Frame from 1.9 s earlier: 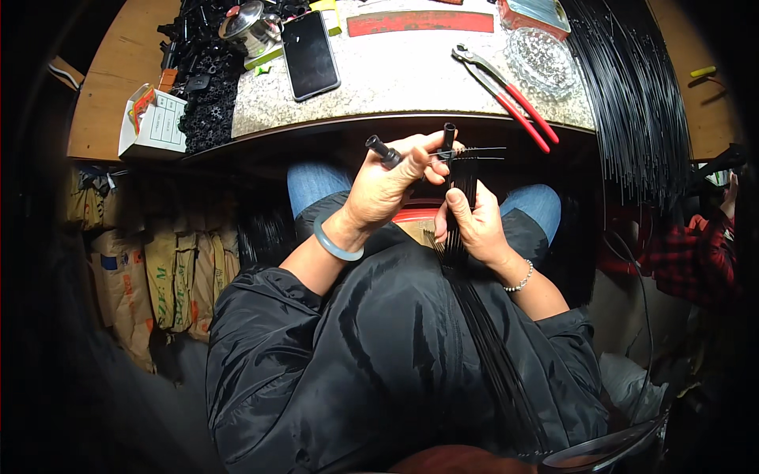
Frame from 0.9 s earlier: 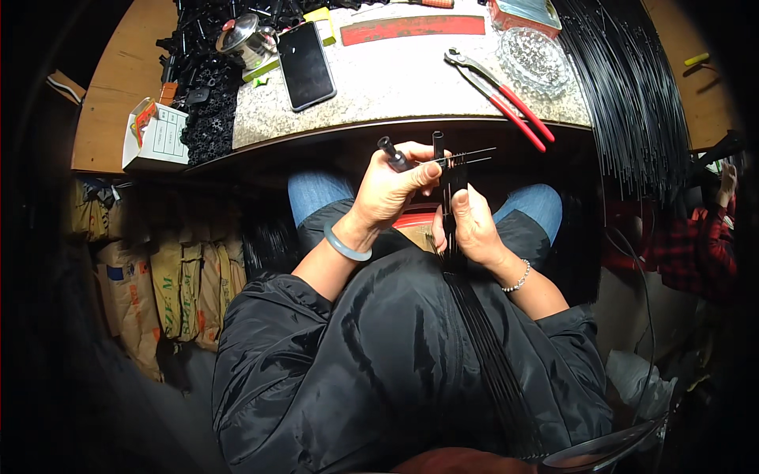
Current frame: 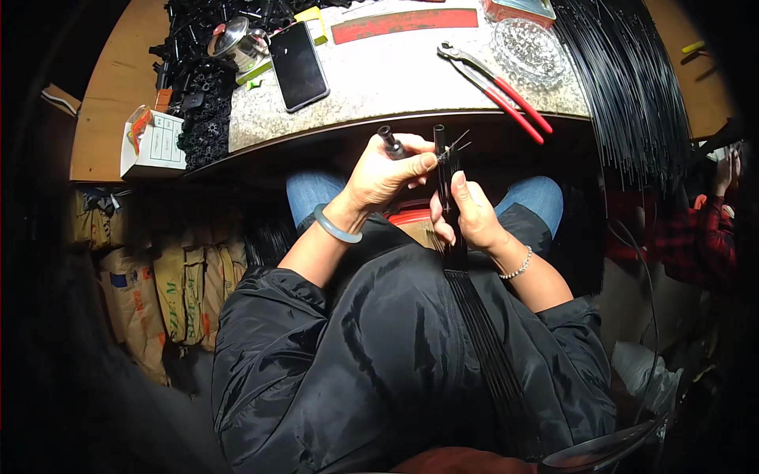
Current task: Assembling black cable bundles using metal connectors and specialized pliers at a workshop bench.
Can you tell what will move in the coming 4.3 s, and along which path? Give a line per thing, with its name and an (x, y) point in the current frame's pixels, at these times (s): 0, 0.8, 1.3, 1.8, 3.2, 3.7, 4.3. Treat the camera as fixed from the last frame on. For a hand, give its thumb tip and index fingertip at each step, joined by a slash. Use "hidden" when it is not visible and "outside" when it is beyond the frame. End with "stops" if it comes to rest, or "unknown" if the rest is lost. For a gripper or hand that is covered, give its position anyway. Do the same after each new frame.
bundle of thin black rods: (455, 243) (454, 242) (454, 244) (454, 242) (453, 240) (476, 276) (463, 133)
black plastic tubular connector: (391, 142) (427, 110) (427, 115) (430, 112) (448, 128) (486, 227) (449, 59)
left hand: (431, 160)/(439, 147) (422, 97)/(442, 92) (429, 110)/(439, 100) (433, 126)/(445, 129) (444, 175)/(456, 134) (461, 250)/(470, 222) (424, 87)/(459, 77)
right hand: (460, 169)/(433, 213) (457, 173)/(435, 214) (456, 172)/(434, 215) (457, 172)/(435, 212) (468, 177)/(446, 222) (479, 247)/(441, 245) (447, 132)/(436, 154)

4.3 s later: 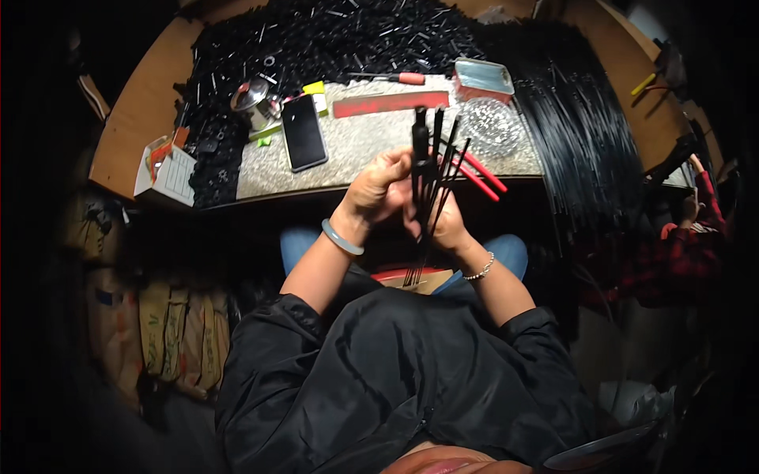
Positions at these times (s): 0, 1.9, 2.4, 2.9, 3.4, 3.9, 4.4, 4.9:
bundle of thin black rods: (429, 196) (385, 207) (387, 211) (390, 214) (395, 213) (396, 212) (375, 200) (371, 201)
black plastic tubular connector: (420, 139) (395, 159) (392, 160) (386, 161) (389, 160) (391, 165) (355, 139) (370, 172)
left hand: (401, 160)/(427, 152) (400, 187)/(399, 168) (397, 192)/(392, 169) (398, 194)/(391, 168) (398, 195)/(394, 167) (393, 198)/(400, 175) (347, 179)/(388, 144) (409, 185)/(420, 169)
right hand: (417, 194)/(409, 213) (402, 202)/(398, 196) (403, 201)/(400, 199) (404, 202)/(401, 195) (410, 201)/(408, 195) (411, 193)/(406, 198) (370, 241)/(377, 223) (391, 254)/(432, 178)

